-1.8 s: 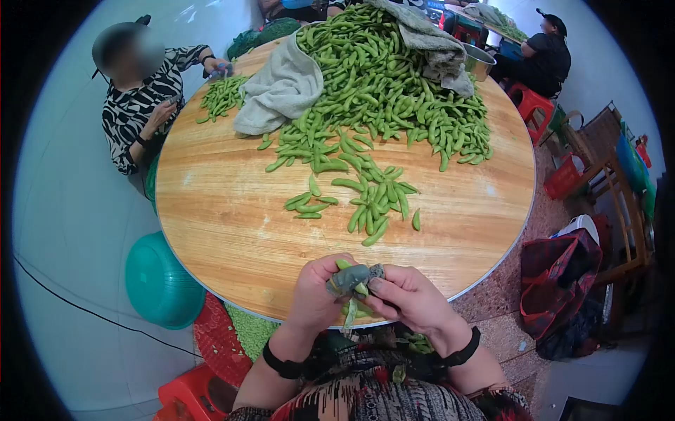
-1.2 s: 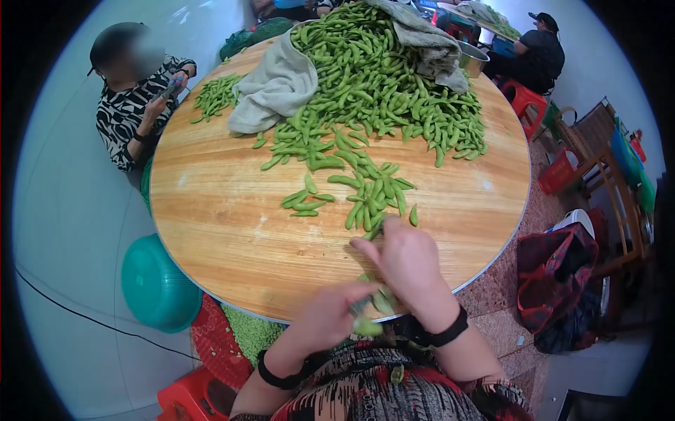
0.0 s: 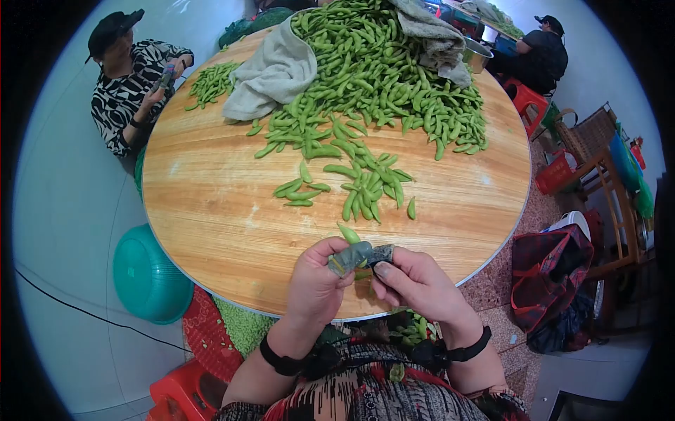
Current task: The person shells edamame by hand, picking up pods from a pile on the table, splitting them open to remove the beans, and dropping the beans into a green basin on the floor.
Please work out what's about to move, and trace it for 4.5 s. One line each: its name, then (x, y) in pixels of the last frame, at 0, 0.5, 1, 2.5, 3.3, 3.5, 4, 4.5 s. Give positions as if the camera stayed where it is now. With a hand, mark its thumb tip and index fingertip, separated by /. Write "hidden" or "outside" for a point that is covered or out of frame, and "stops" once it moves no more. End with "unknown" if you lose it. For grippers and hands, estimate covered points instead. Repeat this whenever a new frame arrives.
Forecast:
green edamame pod: (353, 242) (353, 255) (364, 263) hidden hidden hidden hidden hidden
short green edamame pod: (411, 208) (411, 208) (411, 208) (411, 208) (365, 265) (367, 268) (360, 258) (372, 275)
handful of shelled green beans: hidden (342, 266) hidden hidden (325, 266) (329, 267) (333, 271) (339, 275)
left hand: (352, 253)/(353, 248) (376, 268)/(370, 255) (361, 274)/(368, 239) (341, 254)/(348, 228) (349, 263)/(352, 250) (353, 268)/(355, 251) (355, 268)/(355, 256) (359, 280)/(372, 270)
right hand: (379, 267)/(380, 284) (375, 272)/(376, 284) (384, 270)/(381, 282) (392, 292)/(398, 285) (374, 272)/(373, 291) (372, 269)/(367, 286) (368, 261)/(364, 274) (389, 216)/(401, 215)

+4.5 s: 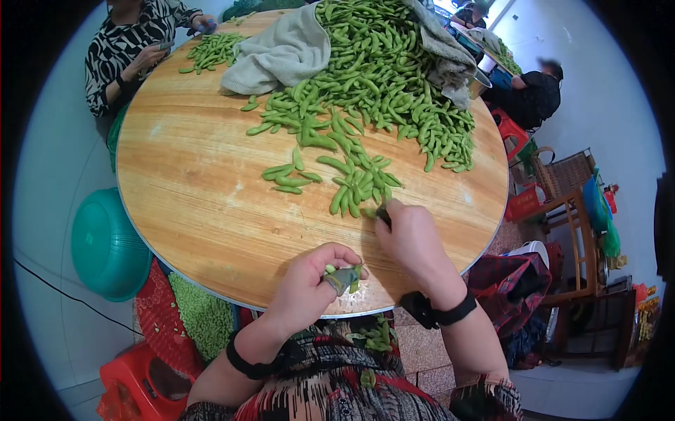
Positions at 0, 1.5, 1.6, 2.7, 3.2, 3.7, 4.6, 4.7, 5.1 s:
green edamame pod: (371, 213) (357, 272) (359, 264) hidden hidden hidden hidden hidden hidden
green edamame pod: hidden (389, 216) (389, 216) (380, 222) (384, 238) (381, 247) (349, 262) (348, 263) hidden
handful of shelled green beans: (330, 269) hidden hidden (343, 237) hidden hidden hidden hidden hidden
left hand: (349, 277)/(365, 268) (341, 262)/(352, 252) (347, 261)/(351, 246) (378, 237)/(375, 226) (369, 222)/(369, 227) (380, 243)/(379, 246) (333, 274)/(346, 257) (328, 271)/(342, 258) (307, 232)/(315, 231)
right hand: (380, 217)/(392, 218) (372, 267)/(365, 276) (368, 261)/(361, 269) (393, 234)/(397, 232) (397, 245)/(395, 267) (390, 254)/(378, 257) (357, 252)/(359, 258) (352, 250)/(361, 254) (366, 269)/(369, 268)

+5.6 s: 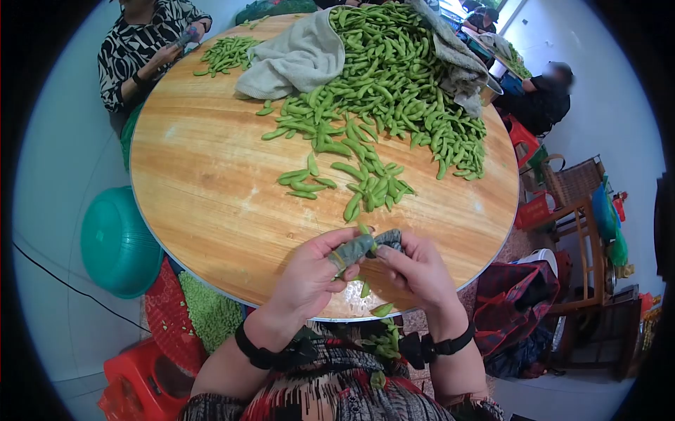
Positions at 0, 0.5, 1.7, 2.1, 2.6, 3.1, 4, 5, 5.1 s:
green edamame pod: (367, 238) (366, 259) (378, 281) hidden hidden hidden hidden hidden hidden
green edamame pod: hidden (356, 212) (356, 212) (352, 213) (353, 254) (354, 263) (376, 272) hidden hidden
green edamame pod: hidden hidden hidden hidden hidden hidden (397, 189) (368, 264) (367, 265)
handful of shelled green beans: hidden (340, 260) (346, 272) (313, 250) (319, 253) (321, 257) (351, 266) hidden hidden
left hand: (352, 252)/(362, 236) (360, 268)/(363, 255) (367, 279)/(378, 258) (310, 223)/(317, 227) (343, 251)/(344, 235) (343, 260)/(347, 244) (371, 273)/(383, 260) (354, 257)/(357, 243) (351, 257)/(354, 244)
right hand: (382, 247)/(380, 259) (381, 269)/(377, 285) (389, 254)/(386, 257) (367, 226)/(371, 209) (361, 246)/(362, 253) (366, 260)/(359, 276) (399, 200)/(412, 196) (386, 256)/(377, 272) (384, 261)/(378, 277)

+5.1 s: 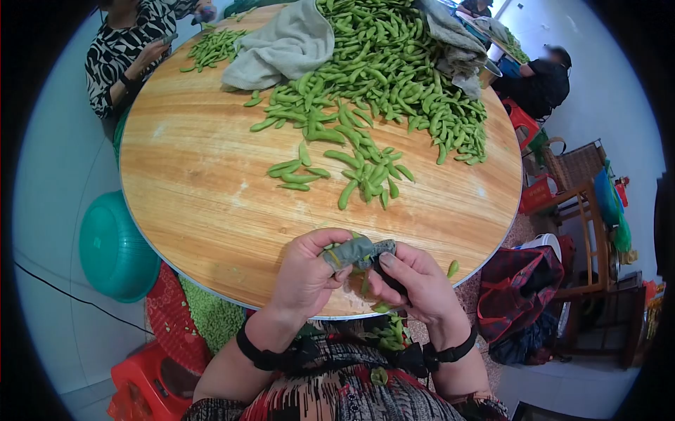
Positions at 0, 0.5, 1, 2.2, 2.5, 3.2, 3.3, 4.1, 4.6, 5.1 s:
green edamame pod: (384, 198) (384, 198) (384, 198) (383, 218) (370, 238) (364, 265) (362, 255) (357, 275) hidden hidden
green edamame pod: hidden hidden hidden (394, 188) (394, 188) (394, 188) (394, 188) (395, 187) (364, 268) (359, 270)
left hand: (347, 252)/(350, 237) (360, 263)/(364, 248) (340, 247)/(352, 232) (168, 291)/(164, 282) (161, 286)/(143, 270) (347, 257)/(352, 251) (356, 256)/(358, 251) (348, 270)/(359, 253) (355, 266)/(363, 249) (362, 267)/(361, 261)
right hand: (383, 255)/(377, 272) (380, 257)/(374, 271) (371, 244)/(377, 248) (386, 229)/(399, 222) (383, 242)/(391, 241) (375, 264)/(369, 284) (373, 265)/(367, 281) (398, 198)/(408, 202) (380, 265)/(380, 289) (379, 278)/(375, 296)

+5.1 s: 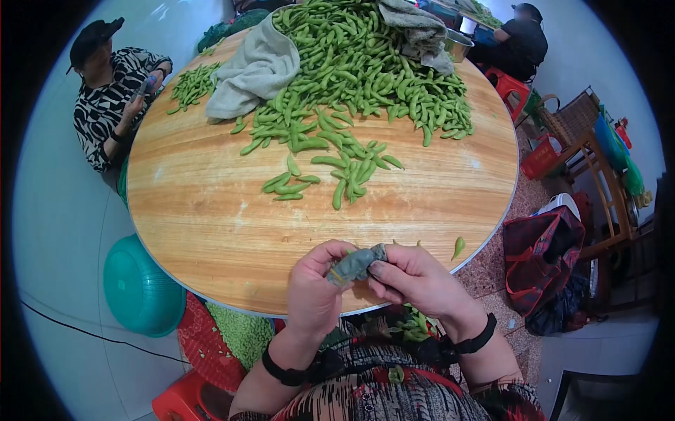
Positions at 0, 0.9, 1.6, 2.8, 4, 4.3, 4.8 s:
green edamame pod: (359, 263) (374, 265) hidden hidden hidden hidden hidden
green edamame pod: hidden (357, 188) (375, 226) (364, 252) hidden hidden hidden
green edamame pod: hidden hidden (348, 224) (348, 224) (343, 261) (341, 261) (342, 254)
left hand: (356, 258)/(354, 253) (353, 277)/(370, 250) (359, 257)/(364, 238) (369, 260)/(372, 245) (341, 278)/(343, 248) (343, 259)/(342, 243) (363, 273)/(363, 253)
right hand: (374, 266)/(375, 285) (365, 192)/(379, 187) (388, 234)/(391, 243) (382, 262)/(378, 273) (358, 270)/(358, 277) (368, 267)/(368, 287) (370, 262)/(365, 274)

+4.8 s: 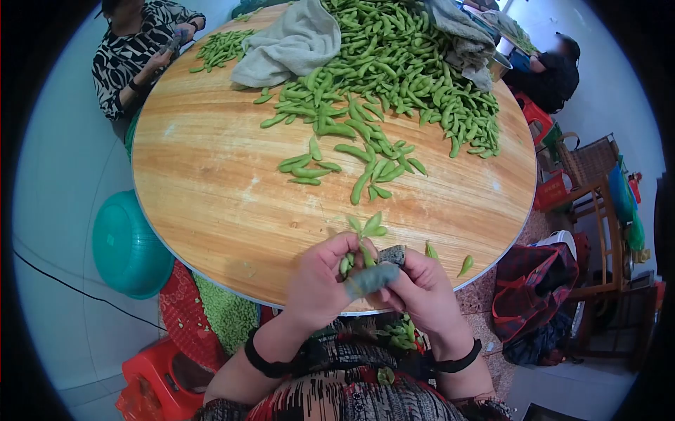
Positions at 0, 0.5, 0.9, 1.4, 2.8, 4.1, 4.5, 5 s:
green edamame pod: (366, 256) (373, 242) hidden hidden hidden hidden hidden hidden
green edamame pod: hidden hidden (368, 240) (363, 230) (369, 251) (366, 259) hidden hidden
left hand: (374, 277)/(378, 255) (344, 256)/(362, 243) (315, 236)/(329, 213) (345, 257)/(348, 227) (357, 242)/(356, 233) (347, 259)/(359, 239) (336, 274)/(361, 265) (344, 262)/(355, 236)
right hand: (385, 266)/(377, 277) (407, 244)/(401, 237) (422, 232)/(424, 230) (374, 241)/(383, 236) (384, 259)/(379, 279) (392, 243)/(381, 254) (385, 264)/(379, 242) (379, 252)/(374, 262)

